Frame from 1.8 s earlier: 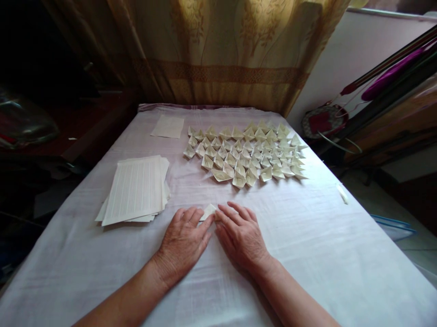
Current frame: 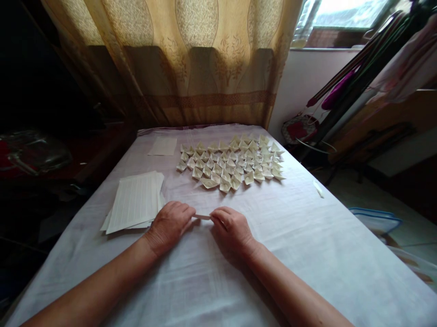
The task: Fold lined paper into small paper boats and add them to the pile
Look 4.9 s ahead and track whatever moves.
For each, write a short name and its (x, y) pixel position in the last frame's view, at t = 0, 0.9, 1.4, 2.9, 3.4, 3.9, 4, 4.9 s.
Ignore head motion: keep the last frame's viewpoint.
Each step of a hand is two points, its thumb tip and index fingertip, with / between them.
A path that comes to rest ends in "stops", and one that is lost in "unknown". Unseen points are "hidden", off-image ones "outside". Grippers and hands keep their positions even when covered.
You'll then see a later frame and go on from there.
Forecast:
left hand: (189, 216)/(191, 220) (203, 212)/(199, 213) (200, 215)/(198, 220) (192, 209)/(188, 210) (193, 211)/(188, 211) (191, 209)/(188, 212) (192, 210)/(189, 211) (194, 219)/(195, 221)
right hand: (214, 217)/(209, 220) (213, 216)/(211, 214) (213, 223)/(205, 221) (213, 218)/(214, 217) (217, 217)/(217, 219) (217, 220)/(215, 220) (218, 219)/(215, 220) (219, 219)/(217, 215)

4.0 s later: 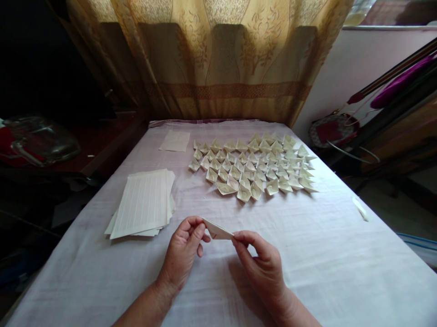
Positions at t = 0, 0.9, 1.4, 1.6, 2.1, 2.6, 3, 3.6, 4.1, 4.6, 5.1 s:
left hand: (208, 224)/(202, 223) (209, 232)/(209, 235) (210, 232)/(205, 231) (212, 232)/(205, 234) (213, 237)/(206, 238) (213, 237)/(209, 238) (215, 240)/(210, 239) (208, 240)/(210, 238) (210, 233)/(210, 236) (224, 242)/(222, 235) (222, 244)/(219, 237)
right hand: (239, 239)/(235, 239) (239, 236)/(236, 232) (236, 236)/(228, 237) (238, 236)/(228, 238) (235, 235)/(233, 231) (238, 236)/(235, 229) (235, 238)/(232, 232) (233, 237)/(225, 235) (228, 236)/(229, 229) (232, 244)/(223, 233) (233, 234)/(232, 221)

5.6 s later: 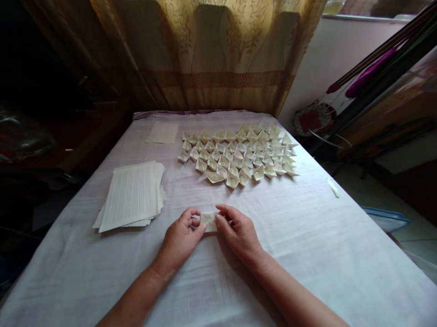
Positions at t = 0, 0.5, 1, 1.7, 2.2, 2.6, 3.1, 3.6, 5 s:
partly folded paper boat: (209, 222) (200, 214) (200, 214) (201, 214) (200, 215) (206, 222) stops
left hand: (205, 226)/(202, 217) (195, 217)/(191, 201) (178, 221)/(194, 213) (183, 220)/(198, 211) (184, 222)/(200, 212) (190, 244)/(206, 228) (196, 234)/(209, 219) (203, 232)/(211, 219) (200, 222)/(198, 227)
right hand: (220, 216)/(215, 211) (208, 236)/(201, 225) (196, 242)/(194, 222) (196, 241)/(193, 220) (200, 254)/(200, 223) (213, 247)/(208, 222) (209, 255)/(205, 227) (220, 233)/(211, 226) (215, 217)/(216, 223)

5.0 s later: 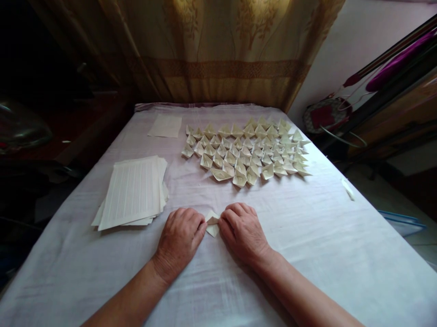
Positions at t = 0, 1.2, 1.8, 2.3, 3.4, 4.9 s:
left hand: (205, 222)/(202, 227) (204, 221)/(201, 227) (203, 221)/(204, 221) (203, 221)/(213, 213) (213, 219)/(210, 213) (200, 227)/(208, 228)
right hand: (221, 218)/(221, 224) (219, 216)/(223, 223) (218, 215)/(220, 219) (219, 216)/(220, 218) (224, 216)/(221, 218) (216, 227)/(218, 232)

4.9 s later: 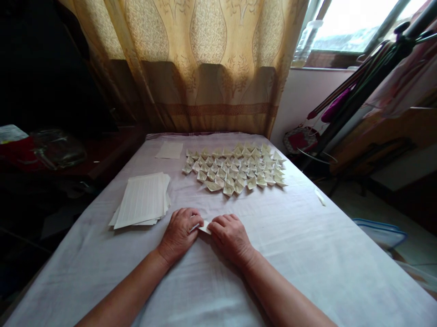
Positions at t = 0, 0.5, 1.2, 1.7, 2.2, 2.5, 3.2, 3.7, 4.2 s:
left hand: (196, 228)/(202, 228) (200, 234)/(198, 237) (198, 226)/(196, 232) (198, 225)/(196, 228) (199, 227)/(204, 224) (199, 227)/(203, 224) (197, 227)/(205, 223) (196, 227)/(204, 224) (203, 227)/(206, 228)
right hand: (209, 227)/(211, 232) (211, 234)/(210, 238) (213, 225)/(214, 232) (213, 224)/(213, 227) (215, 225)/(213, 228) (215, 228)/(208, 224) (215, 236)/(209, 230) (216, 236)/(211, 232) (214, 227)/(211, 228)

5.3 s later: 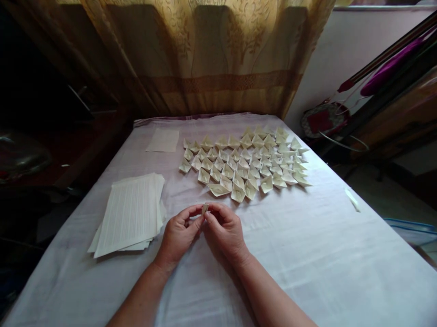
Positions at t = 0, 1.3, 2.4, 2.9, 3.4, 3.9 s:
partly folded paper boat: (206, 211) (203, 215) (201, 215) (201, 218) stops
left hand: (206, 218)/(205, 209) (200, 221)/(206, 211) (202, 218)/(200, 213) (205, 222)/(201, 212) (207, 226)/(208, 222) (206, 225)/(206, 227)
right hand: (207, 214)/(204, 209) (208, 221)/(205, 217) (211, 221)/(200, 217) (209, 218)/(204, 217) (211, 215)/(208, 218) (209, 217)/(204, 221)

